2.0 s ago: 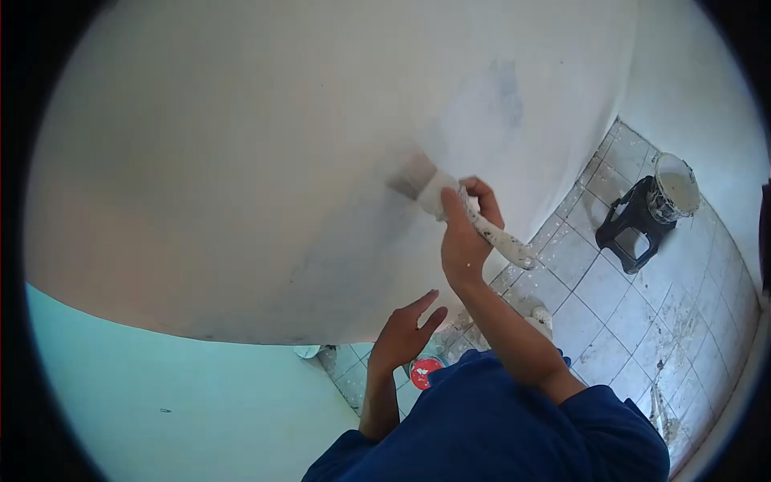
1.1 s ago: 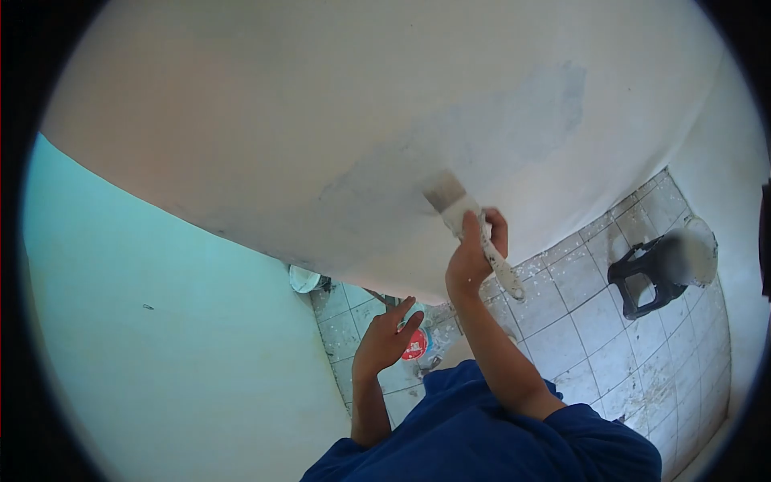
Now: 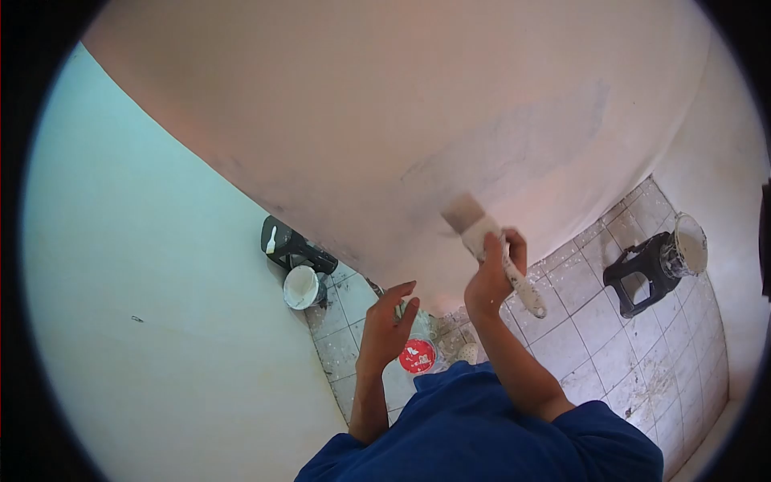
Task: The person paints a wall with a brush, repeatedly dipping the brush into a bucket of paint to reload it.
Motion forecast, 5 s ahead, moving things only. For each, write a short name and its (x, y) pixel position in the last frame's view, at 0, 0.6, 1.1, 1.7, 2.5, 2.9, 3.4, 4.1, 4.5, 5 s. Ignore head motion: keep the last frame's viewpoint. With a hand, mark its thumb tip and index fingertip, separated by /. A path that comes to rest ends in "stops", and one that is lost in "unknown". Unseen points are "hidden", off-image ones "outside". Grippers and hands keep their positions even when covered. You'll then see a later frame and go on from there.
white-handled paintbrush: (492, 249) (448, 257) (445, 274) (401, 287) (506, 245) (523, 247) (466, 288) (584, 323) (661, 378) (697, 351)
left hand: (418, 302)/(412, 287) (409, 310)/(403, 300) (383, 312)/(378, 304) (354, 319)/(350, 312) (436, 304)/(434, 296) (434, 301)/(432, 291) (393, 301)/(392, 298) (486, 297)/(486, 292) (652, 309)/(655, 296) (687, 279)/(686, 270)
right hand: (489, 232)/(498, 228) (446, 243)/(455, 238) (440, 262)/(449, 258) (398, 276)/(409, 271) (504, 233)/(510, 231) (522, 230)/(527, 229) (461, 275)/(468, 273) (585, 313)/(590, 312) (667, 370)/(667, 372) (701, 345)/(700, 347)

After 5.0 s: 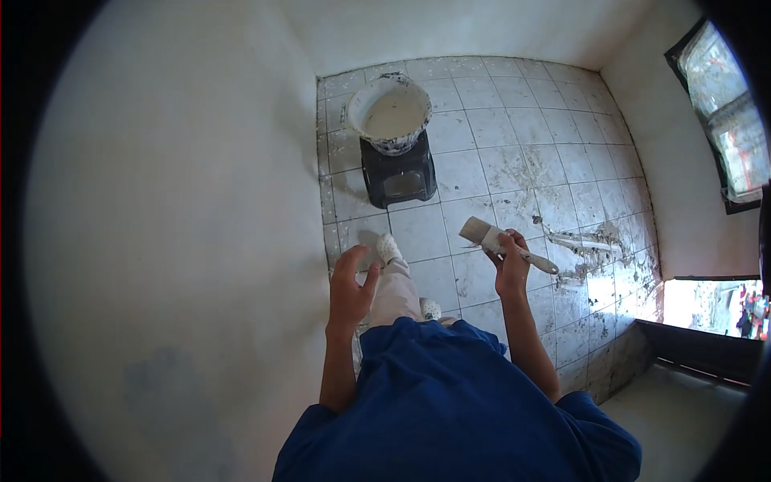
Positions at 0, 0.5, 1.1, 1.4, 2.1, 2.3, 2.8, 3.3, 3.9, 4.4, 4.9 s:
white-handled paintbrush: (506, 245) (442, 128) (392, 111) (398, 110) (350, 70) (296, 105) (226, 285) (211, 329) (210, 342) (181, 366) (233, 366)
left hand: (376, 265)/(366, 250) (382, 155)/(374, 142) (396, 143)/(376, 137) (396, 143)/(376, 138) (323, 150)/(312, 156) (287, 211)/(277, 218) (270, 387)/(259, 387) (233, 390)/(233, 388) (235, 401)/(233, 394) (235, 405)/(233, 397) (242, 422)/(240, 413)
right hand: (503, 234)/(506, 232) (431, 121)/(436, 119) (387, 117)/(386, 112) (390, 114)/(390, 110) (348, 62)/(343, 68) (292, 96)/(286, 101) (218, 282)/(217, 272) (204, 330)/(202, 317) (200, 338)/(201, 329) (176, 366)/(173, 354) (225, 366)/(225, 355)

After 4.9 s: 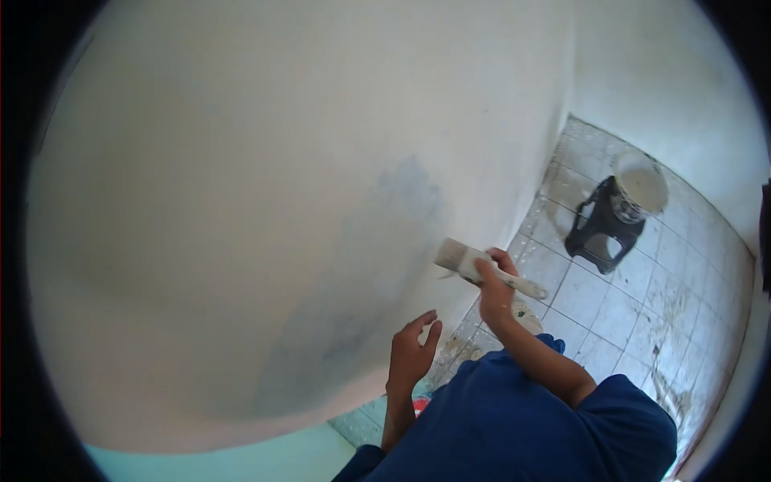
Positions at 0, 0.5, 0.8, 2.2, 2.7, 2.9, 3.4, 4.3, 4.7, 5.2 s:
white-handled paintbrush: (487, 269) (659, 321) (688, 294) (641, 185) (650, 183) (658, 196) (657, 202) (652, 200) stops
left hand: (440, 324)/(433, 314) (507, 309)/(499, 299) (604, 278)/(592, 272) (634, 194)/(621, 178) (632, 198)/(622, 179) (632, 201)/(623, 182) (631, 201)/(627, 191) (622, 201)/(620, 191) (623, 201)/(621, 189) (628, 203)/(623, 192)
right hand: (479, 262)/(486, 254) (664, 316)/(663, 313) (693, 288)/(691, 286) (637, 186)/(637, 181) (644, 182)/(644, 178) (654, 196)/(653, 189) (654, 201)/(655, 194) (648, 198)/(651, 191) stops

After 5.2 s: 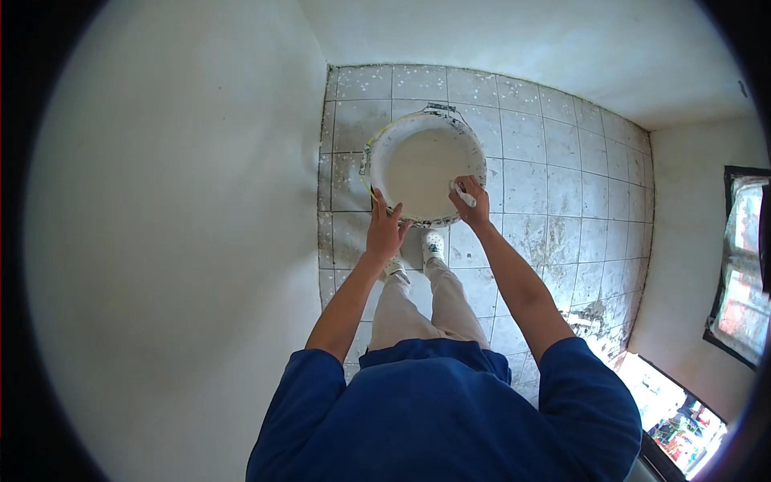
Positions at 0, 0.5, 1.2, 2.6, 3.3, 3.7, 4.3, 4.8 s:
white-handled paintbrush: (461, 193) (467, 171) (309, 256) hidden hidden hidden hidden hidden
large paint bucket with yellow handle: (426, 167) (437, 183) stops
left hand: (410, 224)/(400, 205) (408, 223)/(397, 200) (229, 476)/(212, 461) unknown
right hand: (452, 196)/(457, 185) (464, 166)/(466, 161) (299, 254)/(293, 218) unknown

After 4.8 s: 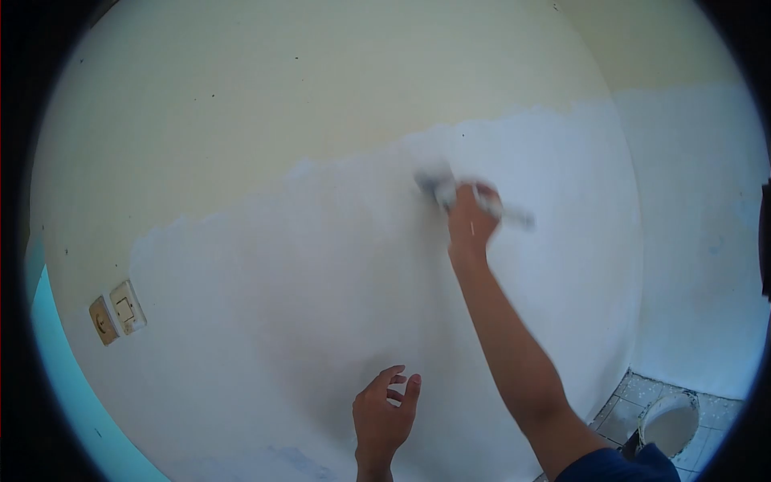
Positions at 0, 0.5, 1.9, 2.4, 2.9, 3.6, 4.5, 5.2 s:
white-handled paintbrush: (472, 200) (493, 162) (518, 393) (511, 339) (652, 446) (669, 432) (696, 419) (569, 383)
left hand: (418, 378)/(402, 371) (450, 364)/(435, 358) (469, 443)/(457, 439) (467, 454)/(455, 450) (570, 447)/(561, 444) (652, 448)/(649, 433) (630, 432)/(617, 425) (499, 439)/(483, 441)
right hand: (463, 186)/(467, 185) (485, 152)/(490, 151) (513, 385)/(517, 380) (501, 325)/(504, 323) (652, 438)/(653, 437) (664, 434)/(664, 430) (699, 410)/(698, 411) (565, 373)/(568, 369)

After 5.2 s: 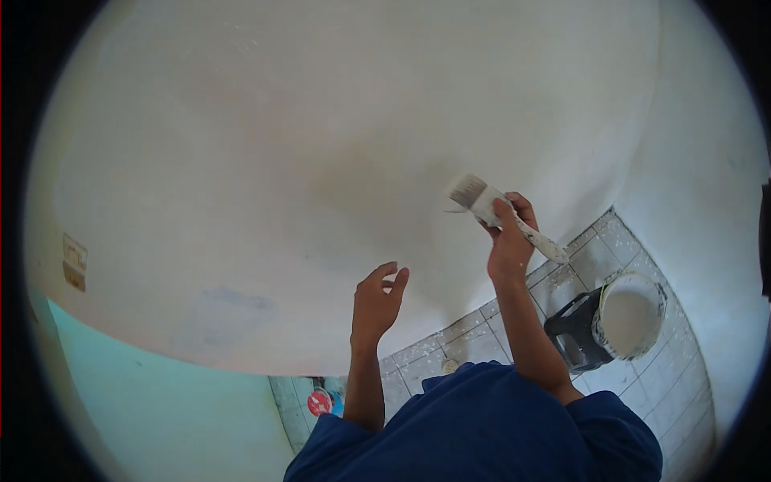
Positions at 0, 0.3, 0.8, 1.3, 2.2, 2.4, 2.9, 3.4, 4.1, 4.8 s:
white-handled paintbrush: (504, 217) (426, 148) (434, 147) (441, 159) (458, 148) (442, 66) (450, 36) (457, 41) hidden (296, 62)
left hand: (406, 271)/(394, 267) (360, 262)/(354, 253) (339, 234)/(339, 223) (327, 228)/(328, 218) (327, 225)/(332, 220) (324, 222)/(329, 217) (324, 217)/(329, 213) (296, 209)/(297, 203) (301, 229)/(302, 222) (318, 244)/(315, 236)
right hand: (498, 201)/(507, 195) (417, 126)/(431, 120) (425, 124)/(438, 120) (431, 133)/(446, 127) (445, 128)/(460, 124) (417, 36)/(445, 33) outside (443, 9)/(452, 10) unknown

